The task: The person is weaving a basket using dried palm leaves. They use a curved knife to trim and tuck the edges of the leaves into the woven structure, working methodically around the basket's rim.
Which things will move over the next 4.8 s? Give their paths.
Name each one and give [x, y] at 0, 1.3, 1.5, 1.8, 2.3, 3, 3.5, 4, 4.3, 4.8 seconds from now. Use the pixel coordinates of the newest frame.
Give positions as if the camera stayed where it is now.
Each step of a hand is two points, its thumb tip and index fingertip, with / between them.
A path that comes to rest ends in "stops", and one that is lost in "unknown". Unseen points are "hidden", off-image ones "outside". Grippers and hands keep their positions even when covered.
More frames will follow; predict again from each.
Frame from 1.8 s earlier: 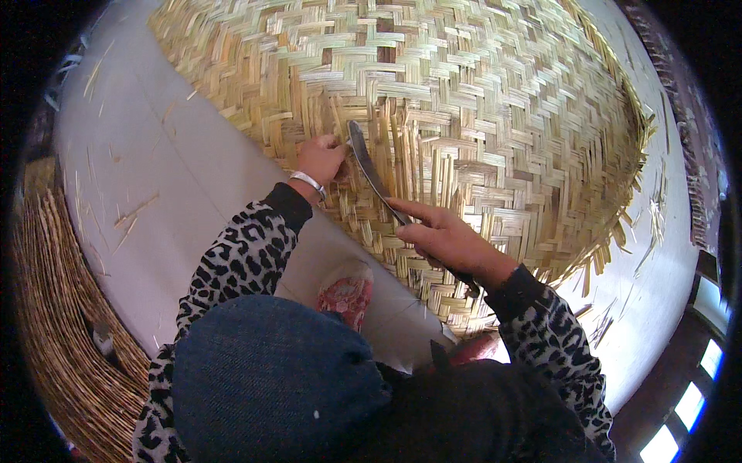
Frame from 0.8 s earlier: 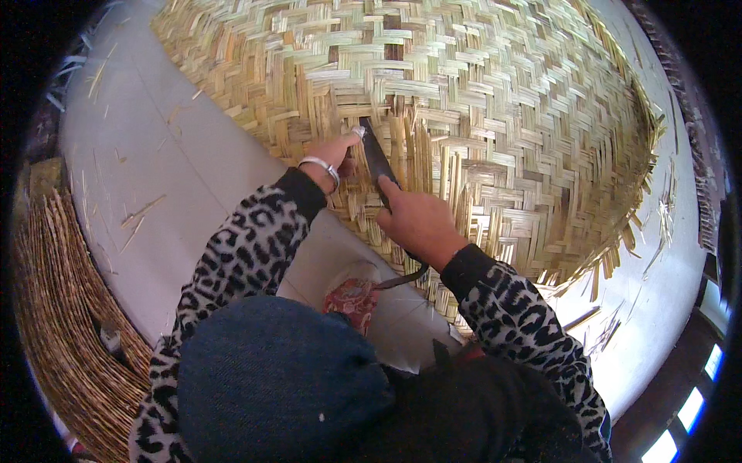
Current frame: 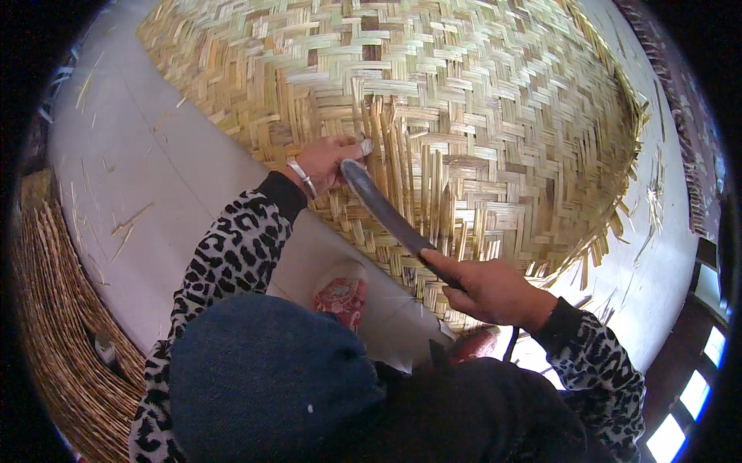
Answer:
curved dark metal knife: [406, 235] [401, 157] [412, 156] [388, 206] [390, 195] [378, 182] [413, 239] [415, 247] [399, 205] [386, 189]
left hand: [363, 140]/[361, 150] [368, 214]/[359, 211] [342, 210]/[344, 209] [345, 155]/[343, 163] [345, 156]/[340, 170] [354, 163]/[337, 170] [359, 144]/[361, 146] [365, 163]/[364, 165] [361, 162]/[357, 169] [360, 145]/[357, 164]
right hand: [454, 292]/[432, 251] [421, 183]/[411, 157] [437, 190]/[424, 158] [419, 246]/[397, 215] [399, 226]/[396, 199] [382, 216]/[386, 192] [454, 299]/[434, 255] [447, 296]/[422, 256] [413, 242]/[406, 218] [388, 228]/[391, 197]

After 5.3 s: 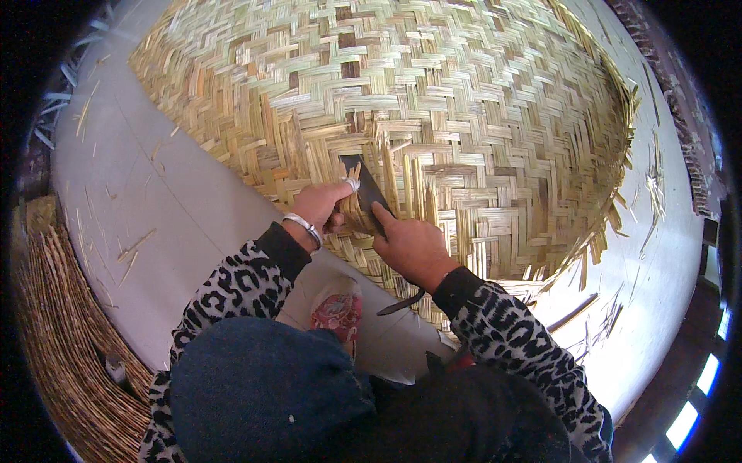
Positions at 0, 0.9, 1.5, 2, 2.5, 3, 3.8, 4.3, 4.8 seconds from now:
curved dark metal knife: [374, 201] [377, 200] [392, 214] [430, 246] [399, 259] [395, 227] [390, 216] [446, 250] [416, 246]
left hand: [352, 179]/[345, 198] [358, 181]/[341, 190] [349, 193]/[337, 193] [370, 178]/[365, 176] [366, 195]/[364, 200] [360, 190]/[361, 196] [365, 204]/[352, 207] [380, 191]/[380, 196] [377, 202]/[371, 212]
right hand: [381, 238]/[379, 207] [381, 235]/[381, 204] [407, 259]/[403, 228] [466, 300]/[441, 258] [423, 296]/[403, 261] [406, 266]/[402, 234] [394, 258]/[395, 228] [480, 306]/[456, 266] [427, 285]/[421, 254]

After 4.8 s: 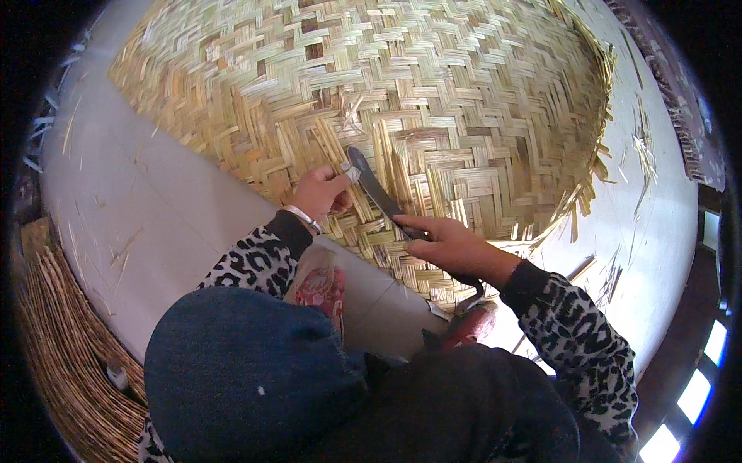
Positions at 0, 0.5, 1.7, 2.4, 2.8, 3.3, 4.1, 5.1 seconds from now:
curved dark metal knife: [391, 210] [383, 200] [409, 221] [408, 240] [399, 222] [396, 211] [404, 217] [433, 187]
left hand: [351, 174]/[346, 184] [340, 160]/[342, 170] [357, 182]/[335, 183] [376, 198]/[375, 200] [368, 192]/[365, 199] [356, 176]/[361, 186] [370, 193]/[353, 192] [374, 145]/[365, 140]
right hand: [405, 248]/[398, 219] [396, 237]/[389, 206] [430, 265]/[418, 232] [439, 284]/[417, 248] [423, 259]/[409, 236] [408, 255]/[407, 223] [420, 262]/[412, 226] [460, 211]/[448, 184]

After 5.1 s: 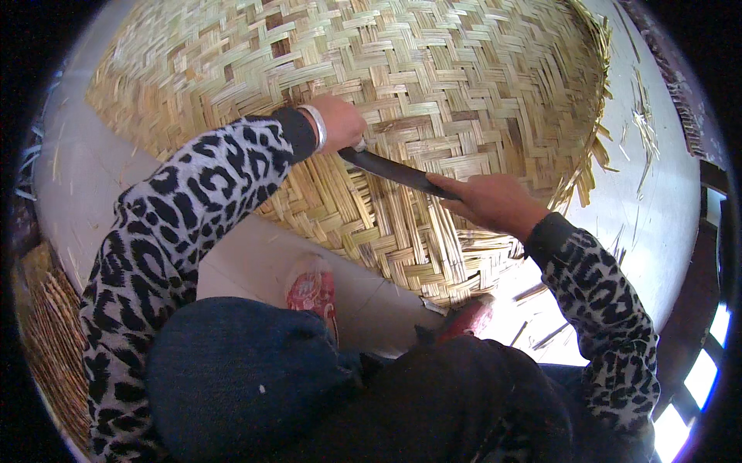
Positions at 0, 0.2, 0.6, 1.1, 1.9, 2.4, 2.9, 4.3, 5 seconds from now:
curved dark metal knife: [417, 181] [411, 182] [403, 181] [411, 153] [390, 247] [400, 225] [396, 221] [458, 253] [421, 244]
left hand: [353, 140]/[344, 135] [358, 149]/[348, 148] [364, 162]/[352, 166] [397, 276]/[391, 271] [368, 193]/[366, 202] [353, 186]/[356, 194] [351, 181]/[359, 190] [353, 170]/[351, 186] [375, 200]/[372, 207]
right hand: [447, 204]/[434, 176] [438, 206]/[424, 178] [423, 202]/[409, 175] [438, 186]/[427, 160] [430, 291]/[411, 257] [420, 263]/[416, 235] [407, 260]/[405, 229] [483, 307]/[476, 269] [439, 285]/[435, 258]

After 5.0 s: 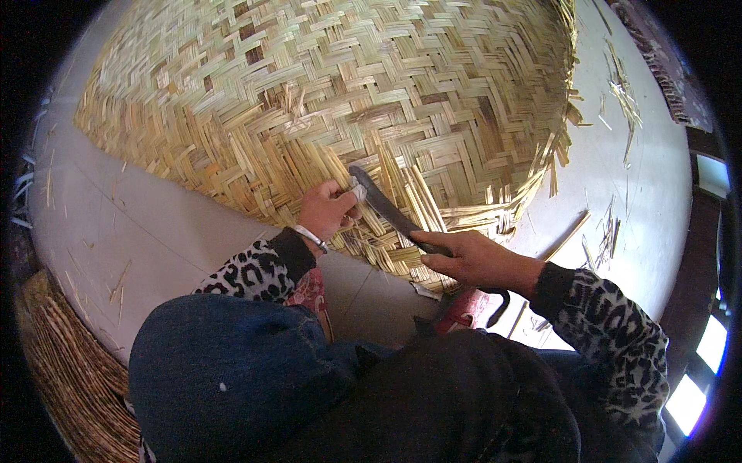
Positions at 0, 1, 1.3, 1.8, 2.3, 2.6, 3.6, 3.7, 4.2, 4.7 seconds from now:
curved dark metal knife: [403, 226] [389, 213] [383, 206] [405, 215] [280, 131] [246, 114] [584, 144] [567, 172] [474, 160] [472, 160]
large woven palm-leaf mat: [325, 90] [325, 90] [325, 90] [325, 90] [325, 90] [297, 69] [341, 95] [345, 97] [363, 88] [388, 102]
left hand: [356, 190]/[354, 199] [347, 183]/[351, 197] [358, 188]/[355, 202] [365, 212]/[349, 212] [369, 227]/[357, 228] [371, 235]/[364, 230] [347, 249]/[340, 242] [339, 249]/[332, 243] [313, 258]/[313, 247] [353, 221]/[332, 212]
right hand: [426, 264]/[420, 240] [402, 252]/[402, 223] [393, 241]/[388, 210] [434, 258]/[422, 225] [354, 192]/[325, 149] [287, 162]/[269, 129] [577, 186]/[589, 145] [562, 217]/[573, 177] [498, 192]/[490, 160] [496, 189]/[485, 159]

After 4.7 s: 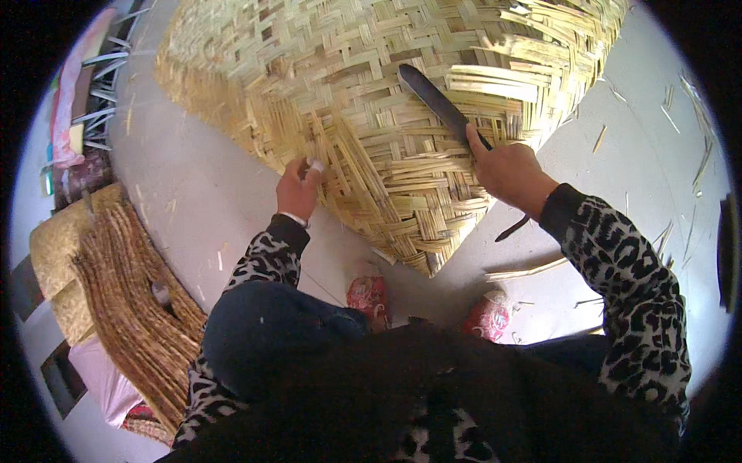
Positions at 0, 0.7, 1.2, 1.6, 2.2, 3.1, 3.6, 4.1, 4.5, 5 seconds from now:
curved dark metal knife: [457, 123] [469, 119] [467, 117] [465, 119] [465, 117] [466, 117] [466, 119] [462, 117] [349, 185] [361, 174]
left hand: [317, 168]/[308, 159] [351, 129]/[352, 128] [339, 129]/[348, 124] [338, 137]/[343, 130] [342, 143]/[345, 143] [350, 159]/[343, 160] [346, 176]/[337, 178] [341, 148]/[344, 150] [350, 152]/[353, 156] [341, 150]/[348, 155]
right hand: [488, 162]/[474, 124] [497, 166]/[487, 125] [493, 165]/[484, 124] [491, 164]/[480, 123] [491, 165]/[481, 124] [492, 164]/[482, 124] [492, 164]/[481, 123] [487, 168]/[480, 125] [384, 227]/[370, 186] [370, 198]/[386, 189]

